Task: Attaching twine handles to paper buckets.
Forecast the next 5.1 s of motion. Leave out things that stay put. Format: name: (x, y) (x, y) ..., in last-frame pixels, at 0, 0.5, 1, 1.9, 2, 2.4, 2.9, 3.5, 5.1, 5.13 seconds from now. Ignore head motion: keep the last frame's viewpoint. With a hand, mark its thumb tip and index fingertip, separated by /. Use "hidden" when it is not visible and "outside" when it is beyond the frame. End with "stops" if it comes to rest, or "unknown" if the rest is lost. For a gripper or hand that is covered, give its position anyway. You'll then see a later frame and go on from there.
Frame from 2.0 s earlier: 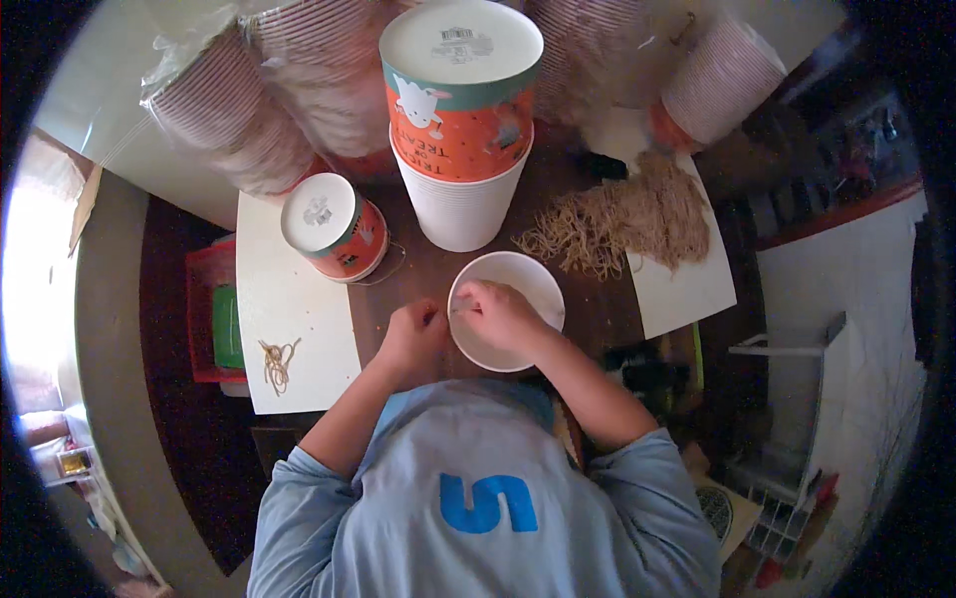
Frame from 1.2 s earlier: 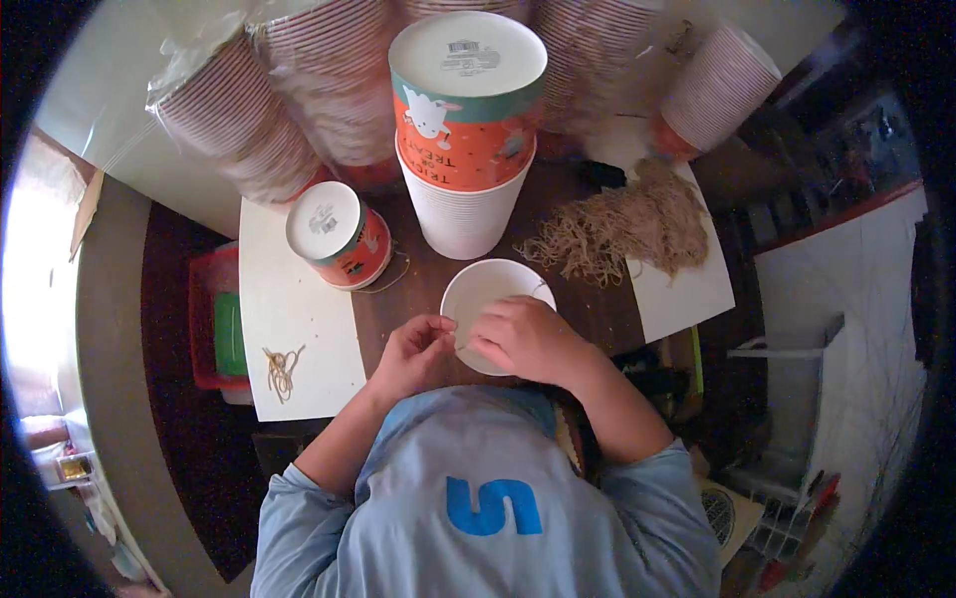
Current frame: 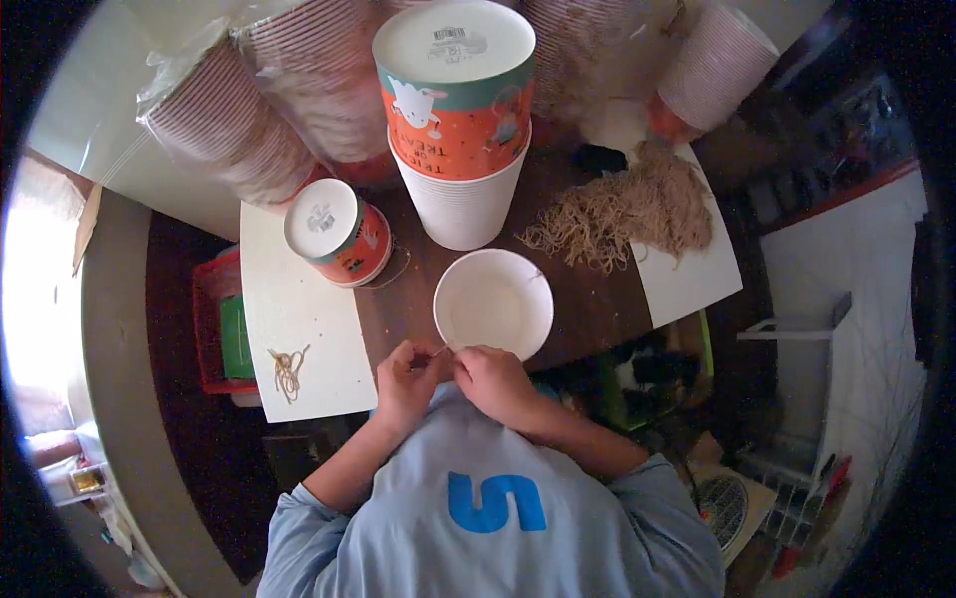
orange Halloween paper bucket: (493, 308) (452, 287) (452, 285) (452, 287) (453, 288) (453, 289) (450, 285) (445, 284) stops
left hand: (438, 353)/(435, 352) (438, 352)/(436, 347) (434, 357)/(433, 354) (446, 364)/(444, 357) (447, 365)/(444, 360) (433, 352)/(434, 355) (436, 353)/(437, 355) (452, 360)/(456, 357) (439, 360)/(436, 354) (439, 360)/(436, 353)
right hand: (456, 367)/(460, 363) (459, 359)/(453, 346) (461, 347)/(446, 351) (462, 345)/(449, 345) (460, 347)/(447, 345) (462, 358)/(460, 355) (462, 361)/(466, 349) (460, 367)/(459, 360) (447, 368)/(447, 353) (447, 369)/(447, 354)

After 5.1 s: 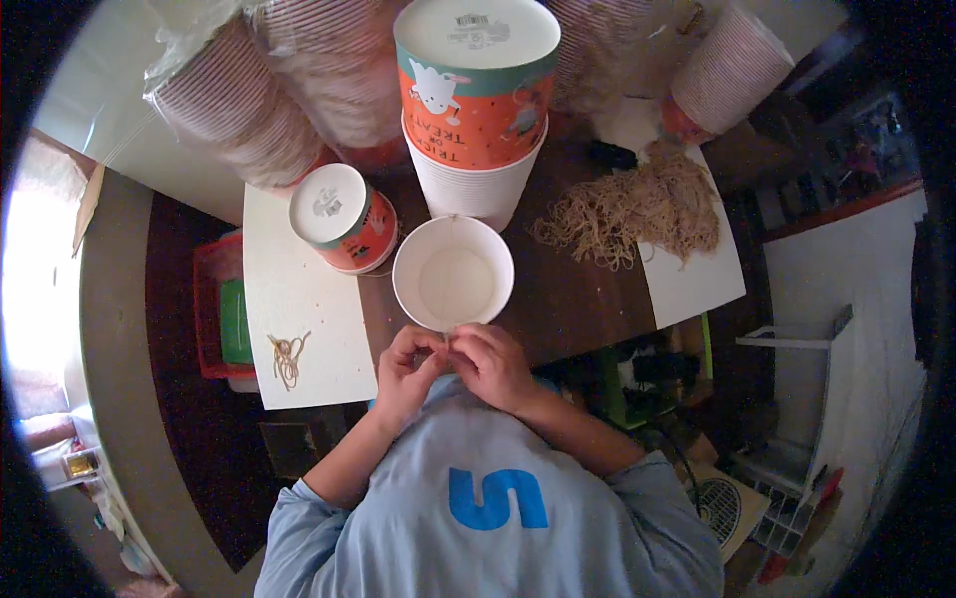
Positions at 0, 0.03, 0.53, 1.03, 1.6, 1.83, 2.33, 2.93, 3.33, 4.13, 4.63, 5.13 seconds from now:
orange Halloween paper bucket: (453, 274) (452, 273) (451, 280) (447, 291) (437, 316) (444, 329) (305, 261) (349, 216) stops
orange Halloween paper bucket: (476, 81) (476, 81) (476, 81) (476, 81) (476, 81) (476, 81) (476, 81) (476, 81) (473, 75) outside (501, 308) (480, 322)
piece of tan twine: (448, 339) (450, 340) (455, 338) (444, 357) (463, 338) (470, 369) (362, 341) hidden hidden (393, 264) stops
left hand: (445, 351)/(442, 344) (445, 350)/(443, 343) (447, 339)/(449, 343) (425, 330)/(439, 342) (464, 370)/(471, 371) (449, 393)/(451, 381) (269, 311)/(217, 252) (355, 246)/(303, 211) (436, 226)/(366, 164) (480, 187)/(405, 129) (444, 307)/(448, 272) (425, 332)/(423, 302)
right hand: (453, 359)/(454, 344) (452, 360)/(453, 344) (458, 359)/(457, 349) (454, 363)/(452, 353) (475, 290)/(481, 258) (477, 283)/(474, 267) (411, 264)/(355, 212) (402, 266)/(384, 249) (494, 103)/(509, 47) unknown

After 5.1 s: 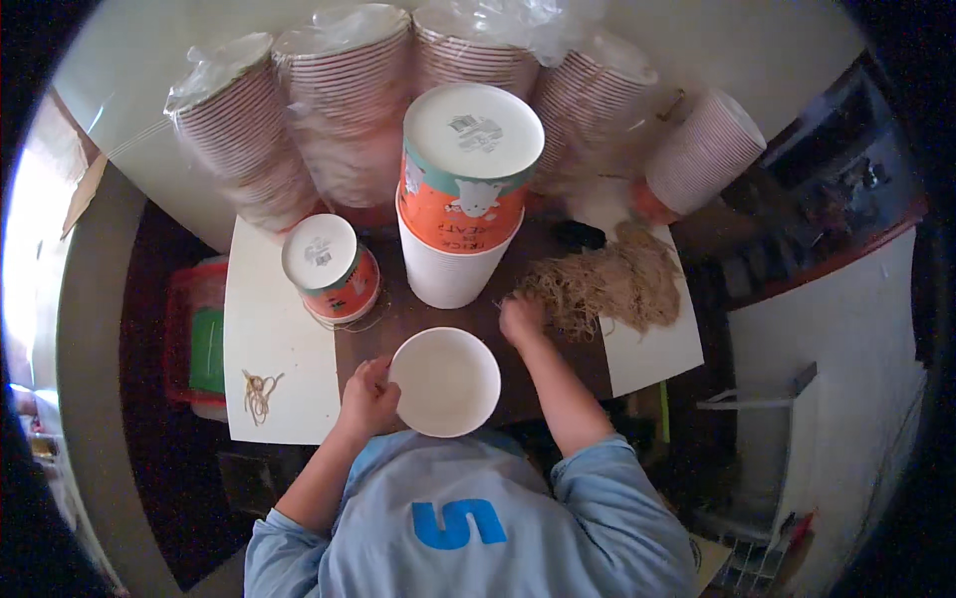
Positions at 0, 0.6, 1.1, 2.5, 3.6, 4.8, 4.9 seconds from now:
piece of tan twine: hidden (507, 302) (603, 245) (430, 378) (447, 406) (404, 347) (404, 347)
left hand: (392, 388)/(392, 360) (399, 369)/(396, 348) (420, 356)/(421, 335) (431, 383)/(438, 371) (438, 409)/(445, 416) (386, 352)/(389, 345) (386, 352)/(390, 345)
right hand: (503, 305)/(507, 298) (507, 322)/(509, 313) (646, 221)/(639, 222) (498, 394)/(493, 329) (455, 410)/(454, 403) (415, 351)/(416, 349) (415, 351)/(416, 349)

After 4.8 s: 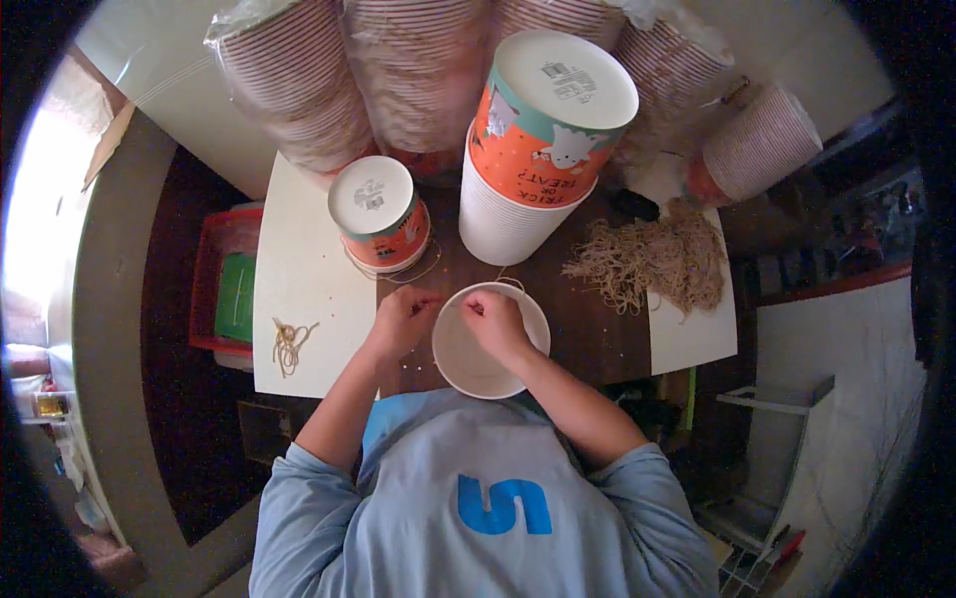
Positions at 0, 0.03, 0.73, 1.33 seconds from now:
orange Halloween paper bucket: (490, 339) (490, 340) (494, 337) (499, 306)
piece of tan twine: (453, 302) (453, 302) (451, 305) (514, 317)
left hand: (433, 306)/(437, 299) (434, 306)/(437, 299) (443, 310)/(453, 302) (439, 328)/(446, 333)
right hand: (463, 307)/(464, 305) (463, 307)/(464, 305) (457, 306)/(460, 306) (533, 314)/(538, 303)

